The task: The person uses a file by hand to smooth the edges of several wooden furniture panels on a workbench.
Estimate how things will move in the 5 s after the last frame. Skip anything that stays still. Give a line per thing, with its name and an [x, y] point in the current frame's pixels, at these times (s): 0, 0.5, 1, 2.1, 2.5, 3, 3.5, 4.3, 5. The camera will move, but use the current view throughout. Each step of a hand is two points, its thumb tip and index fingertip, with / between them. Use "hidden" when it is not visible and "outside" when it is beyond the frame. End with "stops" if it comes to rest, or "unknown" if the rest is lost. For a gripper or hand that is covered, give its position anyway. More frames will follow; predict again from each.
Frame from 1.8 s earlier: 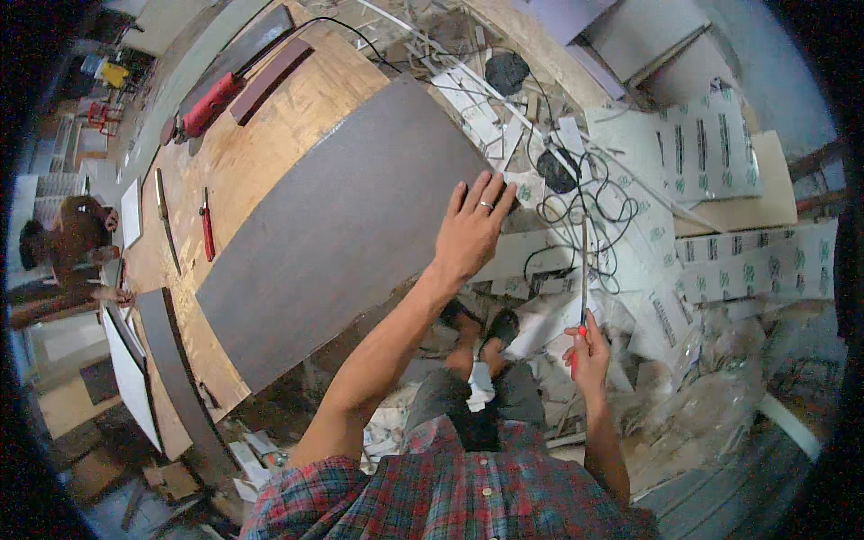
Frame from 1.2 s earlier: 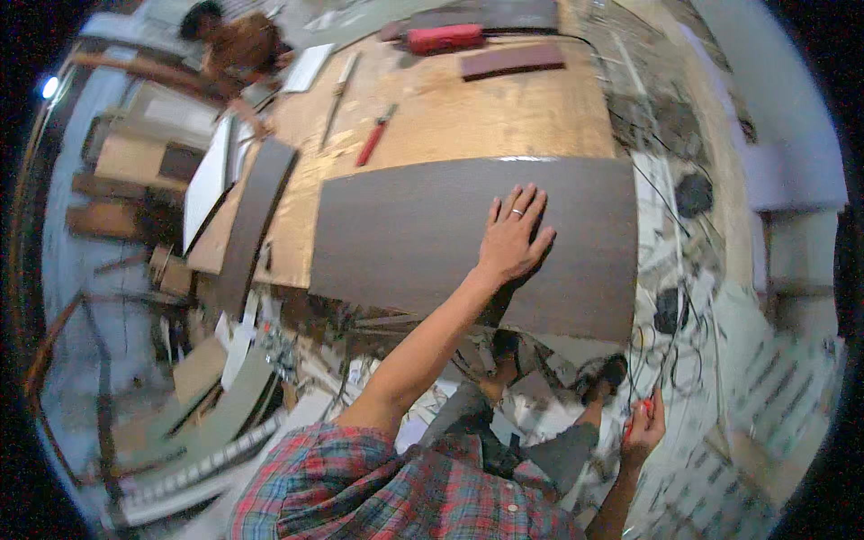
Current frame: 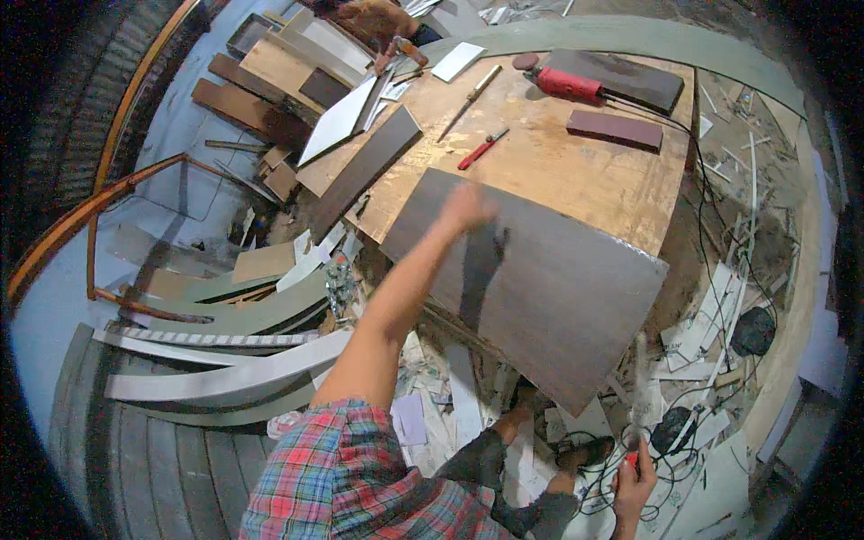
metal file with red handle: [639, 402] [639, 389] [606, 410] [580, 385] [568, 383] [565, 384] [565, 386] [569, 390] [645, 339]
large dark gray-brown laminated panel: [527, 281] [535, 289] [542, 285] [545, 286] [543, 287] [545, 286] stops
left hand: [496, 200]/[474, 163] [579, 259]/[579, 225] [574, 255]/[576, 221] stops
right hand: [626, 463]/[640, 439] [620, 459]/[631, 434] [610, 473]/[622, 444] [599, 454]/[607, 426] [590, 453]/[597, 423] [587, 455]/[595, 425] [583, 457]/[591, 428] [589, 455]/[597, 424] [649, 391]/[657, 364]

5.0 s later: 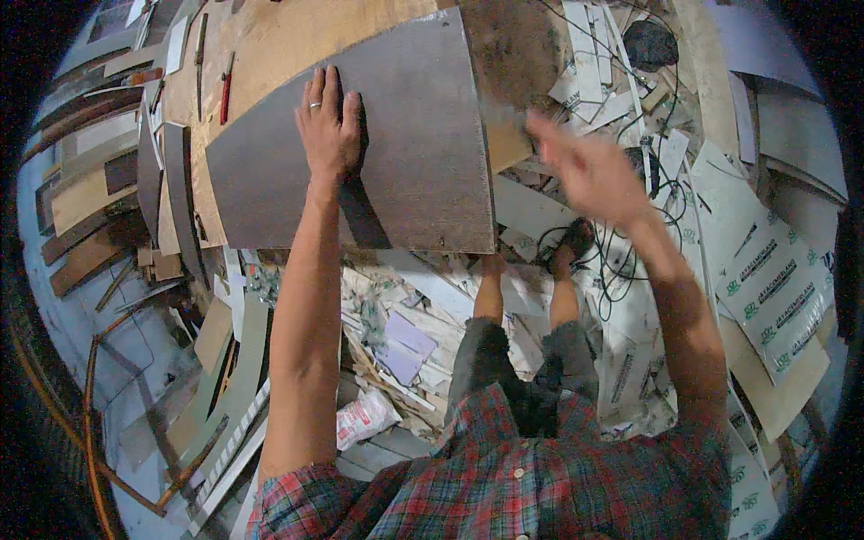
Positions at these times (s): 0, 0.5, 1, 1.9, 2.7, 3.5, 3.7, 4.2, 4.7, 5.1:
metal file with red handle: [497, 112] [657, 317] [597, 345] [465, 232] [468, 244] [509, 209] [484, 221] [477, 261] [529, 360] [474, 246]
large dark gray-brown laminated panel: [362, 148] [336, 169] [340, 154] [354, 158] [376, 150] [376, 148] [378, 146] [368, 159] [336, 176] [341, 145]
left hand: [355, 96]/[331, 69] [543, 238]/[538, 207] [349, 146]/[343, 105] [374, 47]/[363, 30] [362, 60]/[352, 40] [362, 59]/[354, 39] [357, 55]/[352, 37] [383, 73]/[377, 36] [403, 306]/[427, 299] [274, 137]/[275, 107]
right hand: [555, 161]/[539, 126] [663, 312]/[659, 297] [583, 370]/[584, 363] [453, 318]/[451, 293] [471, 317]/[465, 289] [513, 307]/[504, 275] [504, 301]/[493, 272] [478, 335]/[484, 319] [475, 372]/[498, 370] [450, 307]/[465, 290]

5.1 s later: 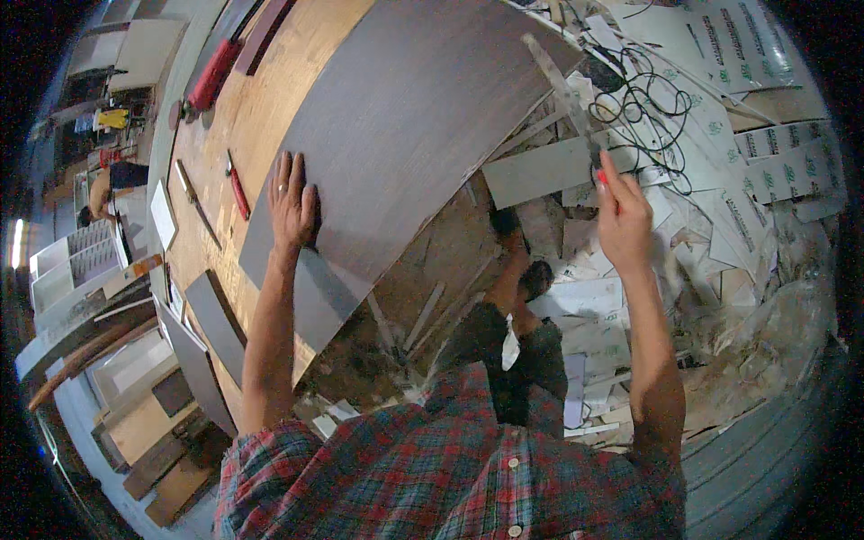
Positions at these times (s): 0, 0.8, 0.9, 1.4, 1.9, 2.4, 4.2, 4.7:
metal file with red handle: [570, 108] [443, 209] [487, 201] [404, 256] [397, 216] [468, 193] [378, 343] [374, 332]
large dark gray-brown laminated panel: [385, 155] [377, 197] [366, 196] [356, 229] [353, 231] [360, 226] [344, 238] [348, 250]
left hand: [311, 183]/[298, 154] [320, 178]/[303, 147] [324, 175]/[306, 145] [316, 170]/[287, 139] [311, 171]/[289, 140] [314, 168]/[293, 140] [298, 180]/[290, 146] [281, 171]/[286, 156]
right hand: [600, 192]/[598, 155] [484, 279]/[474, 251] [510, 279]/[507, 248] [455, 322]/[436, 300] [448, 284]/[431, 262] [505, 269]/[495, 246] [409, 393]/[399, 380] [409, 381]/[387, 362]

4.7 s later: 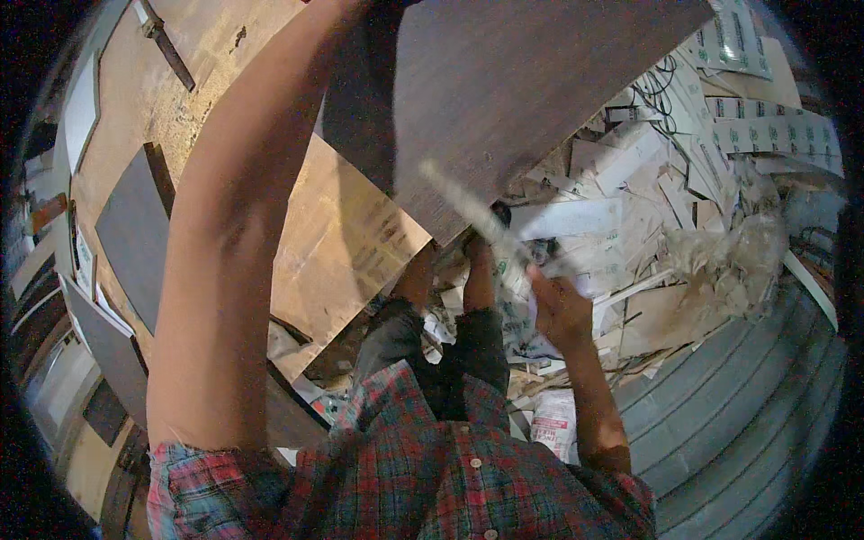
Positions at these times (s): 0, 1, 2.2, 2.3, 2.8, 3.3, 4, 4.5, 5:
metal file with red handle: [483, 221] [523, 140] [547, 138] [478, 211] [519, 199] [448, 174] [471, 201] [429, 186] [403, 223]
large dark gray-brown laminated panel: [499, 74] [499, 69] [484, 66] [485, 68] [473, 68] [482, 62] [480, 69] [477, 75] [471, 58]
right hand: [540, 288]/[531, 255] [578, 221]/[567, 196] [567, 233]/[571, 200] [530, 279]/[534, 245] [506, 287]/[521, 253] [480, 268]/[493, 234] [474, 285]/[487, 253] [458, 284]/[470, 249] [441, 302]/[451, 270]

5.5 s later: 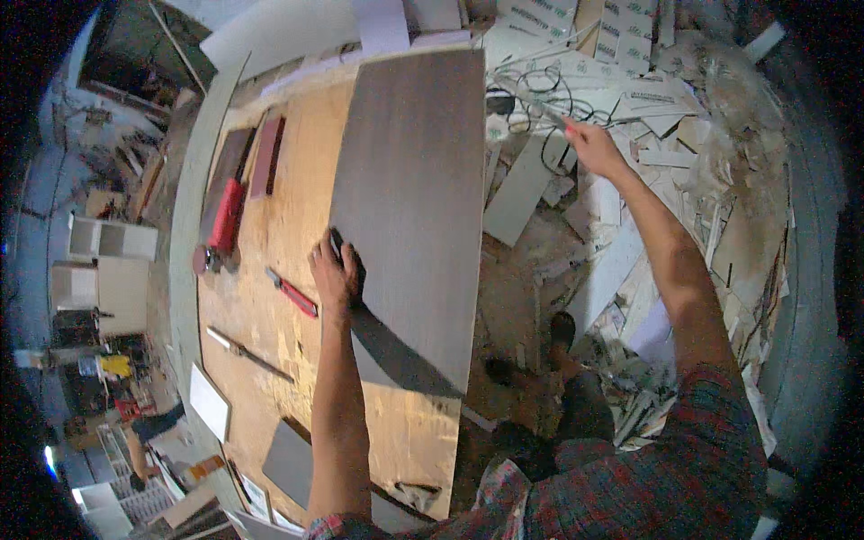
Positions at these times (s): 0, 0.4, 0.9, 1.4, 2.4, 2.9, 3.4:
metal file with red handle: [540, 104] [602, 248] [675, 240] [475, 60] [493, 96] [475, 91] [474, 99]
large dark gray-brown laminated panel: [409, 223] [398, 214] [400, 187] [409, 156] [404, 128] stops
left hand: [344, 248]/[325, 231] [338, 266]/[317, 252] [481, 207]/[442, 175] [482, 130]/[450, 96] [483, 147]/[442, 120] stops
right hand: [565, 138]/[559, 126] [619, 280]/[619, 277] [677, 253]/[675, 254] [497, 93]/[490, 89] [515, 116]/[508, 111] [501, 115]/[495, 108] [503, 119]/[497, 109]

